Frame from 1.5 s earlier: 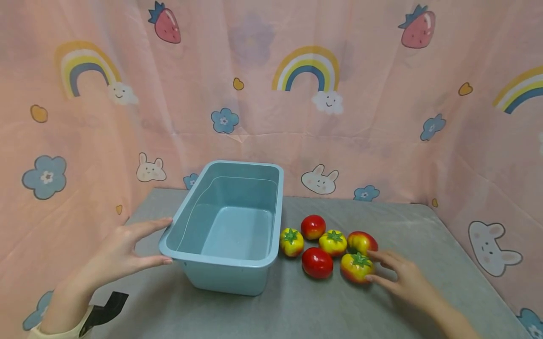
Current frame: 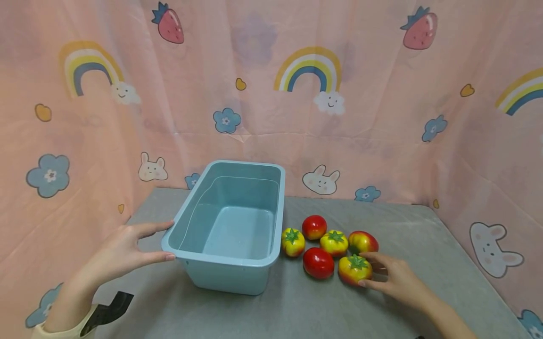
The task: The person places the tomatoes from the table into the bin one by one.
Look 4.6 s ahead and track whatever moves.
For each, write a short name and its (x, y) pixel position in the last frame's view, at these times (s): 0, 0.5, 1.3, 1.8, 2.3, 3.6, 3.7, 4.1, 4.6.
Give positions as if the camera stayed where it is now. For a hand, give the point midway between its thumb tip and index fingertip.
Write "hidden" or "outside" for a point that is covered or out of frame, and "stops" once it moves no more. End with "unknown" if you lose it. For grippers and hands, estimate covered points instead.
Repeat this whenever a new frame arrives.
yellow-red tomato with green stem: (355, 270) (355, 270) (352, 261) (344, 250) (334, 240) (314, 212) (311, 210) (305, 204) (291, 198)
right hand: (364, 267) (364, 269) (361, 260) (354, 249) (345, 239) (325, 212) (322, 209) (316, 203) (303, 196)

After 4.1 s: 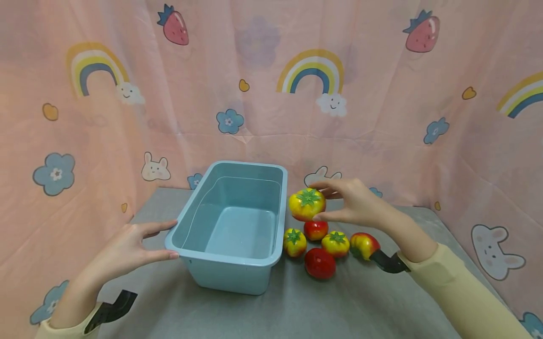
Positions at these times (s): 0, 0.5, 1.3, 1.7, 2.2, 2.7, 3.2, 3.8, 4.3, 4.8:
yellow-red tomato with green stem: (307, 204) (293, 198) (273, 196) (262, 195) (247, 196) (237, 196) (221, 253) stops
right hand: (318, 203) (306, 197) (285, 194) (274, 193) (261, 192) (251, 193) (246, 189) (276, 186) (296, 183) (319, 186)

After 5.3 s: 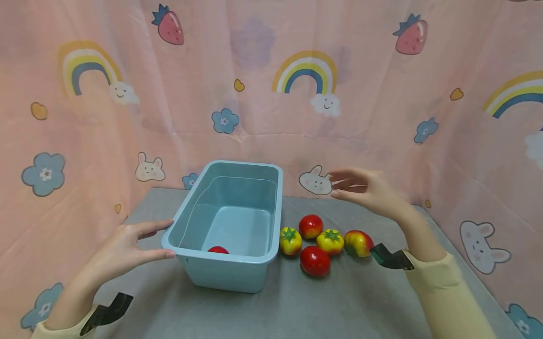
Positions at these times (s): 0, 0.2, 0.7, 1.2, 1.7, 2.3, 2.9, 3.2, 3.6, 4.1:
right hand: (338, 186) (350, 187) (369, 194) (376, 207) (378, 218) (372, 230) (367, 235) (365, 239) stops

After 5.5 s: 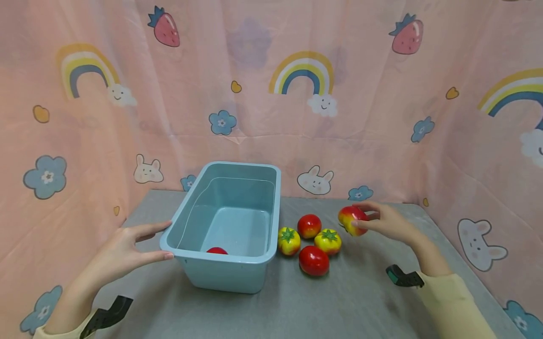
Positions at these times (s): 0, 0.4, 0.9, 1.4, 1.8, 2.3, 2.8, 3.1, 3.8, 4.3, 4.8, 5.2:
red-yellow tomato with green stem: (353, 219) (347, 213) (337, 204) (328, 198) (316, 193) (298, 186) (282, 183) (271, 184) (249, 183) (221, 228) stops
right hand: (359, 214) (353, 207) (343, 199) (334, 193) (323, 187) (306, 182) (289, 178) (280, 178) (259, 177) (261, 177) (277, 181) (289, 185)

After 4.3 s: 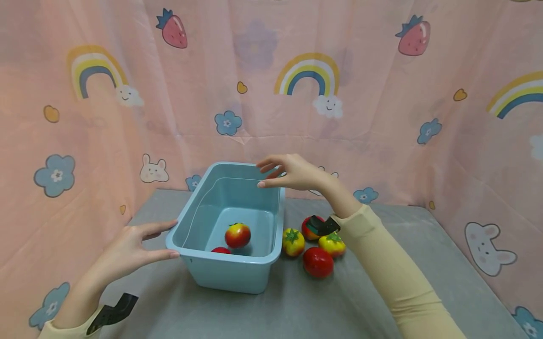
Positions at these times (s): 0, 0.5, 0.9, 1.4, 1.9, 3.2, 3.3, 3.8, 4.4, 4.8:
right hand: (266, 177) (282, 182) (295, 186) (305, 197) (313, 205) (335, 222) (337, 223) (344, 228) (351, 232) (351, 235)

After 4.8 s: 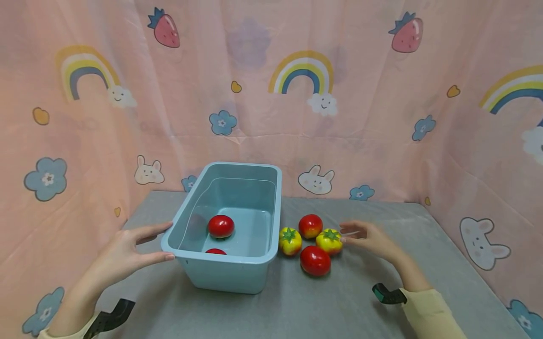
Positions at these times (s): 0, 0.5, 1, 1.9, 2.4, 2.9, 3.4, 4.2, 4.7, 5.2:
yellow tomato with green stem: (329, 241) (329, 241) (329, 240) (330, 241) (331, 241) (335, 240) (339, 238) (344, 235) (347, 232) (344, 229)
right hand: (347, 232) (343, 235) (338, 238) (337, 238) (340, 239) (343, 238) (348, 236) (352, 232) (355, 230) (352, 227)

